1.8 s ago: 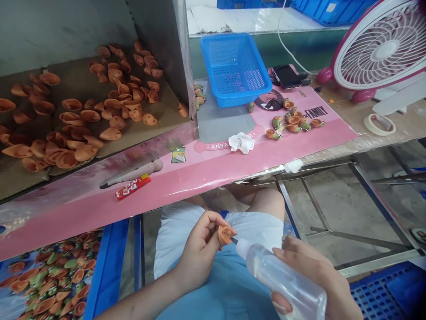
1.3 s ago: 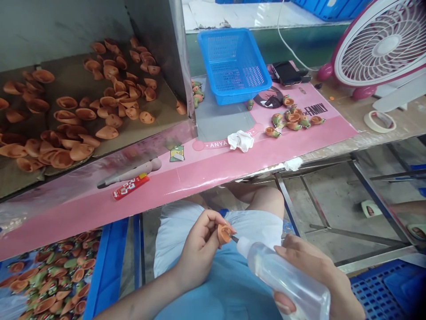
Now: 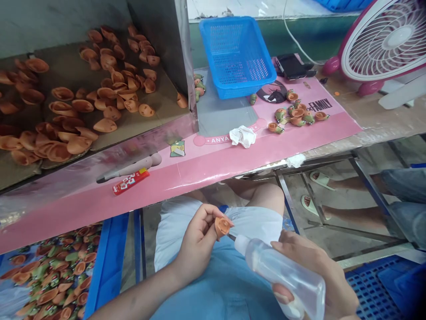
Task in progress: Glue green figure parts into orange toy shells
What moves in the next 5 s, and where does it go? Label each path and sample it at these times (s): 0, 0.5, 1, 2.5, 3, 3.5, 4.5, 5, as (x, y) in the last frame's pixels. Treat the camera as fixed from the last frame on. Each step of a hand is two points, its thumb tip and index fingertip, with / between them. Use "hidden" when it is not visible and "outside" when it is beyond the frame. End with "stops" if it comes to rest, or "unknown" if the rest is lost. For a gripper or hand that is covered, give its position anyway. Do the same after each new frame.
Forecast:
clear glue bottle: (281, 271) (282, 270) (282, 267) (283, 274) (280, 280) (287, 286) (289, 285) (284, 280)
right hand: (280, 279)/(279, 251) (279, 278)/(277, 252) (277, 270)/(279, 248) (278, 277)/(288, 246) (278, 287)/(280, 256) (283, 294)/(286, 263) (281, 301)/(285, 256) (276, 291)/(281, 253)

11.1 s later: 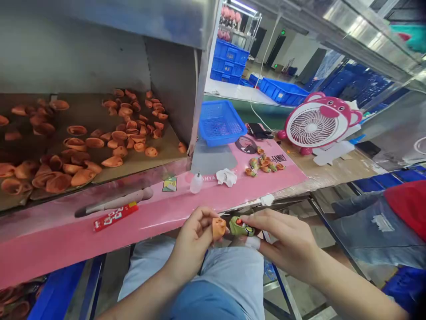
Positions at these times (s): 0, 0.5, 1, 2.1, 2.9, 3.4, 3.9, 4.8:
orange toy shell: (219, 228) (220, 235) (222, 236) (224, 243) (229, 254) (227, 293) (225, 264) (221, 246)
green figure part: (241, 227) (232, 233) (233, 235) (236, 243) (240, 260) hidden hidden (233, 248)
left hand: (222, 222)/(218, 220) (221, 231)/(222, 228) (223, 229)/(223, 228) (222, 229)/(231, 254) (224, 247)/(232, 267) outside/(243, 284) (221, 262)/(233, 266) (218, 233)/(229, 249)
right hand: (251, 231)/(241, 220) (249, 236)/(233, 231) (248, 239)/(232, 234) (249, 250)/(236, 241) (255, 267)/(243, 257) unknown

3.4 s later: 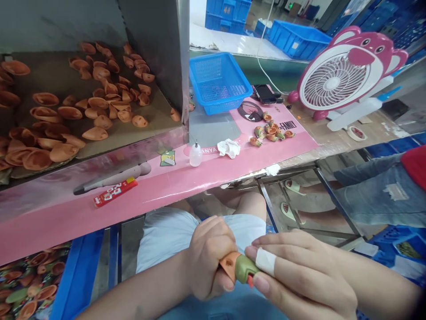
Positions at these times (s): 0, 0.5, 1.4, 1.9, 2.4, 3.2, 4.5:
orange toy shell: (230, 265) (227, 234) (223, 217) (226, 214) (224, 215) (223, 215) (196, 200)
green figure part: hidden hidden (236, 219) (240, 216) (241, 220) (238, 218) (207, 191)
crumpled white tissue: (228, 148) (228, 148) (228, 148) (228, 148) (228, 148) (228, 148) (230, 199)
left hand: (233, 295)/(247, 254) (223, 233)/(236, 236) (219, 204)/(232, 219) (219, 224)/(222, 209) (223, 212)/(220, 199) (231, 224)/(227, 203) (204, 207)/(193, 180)

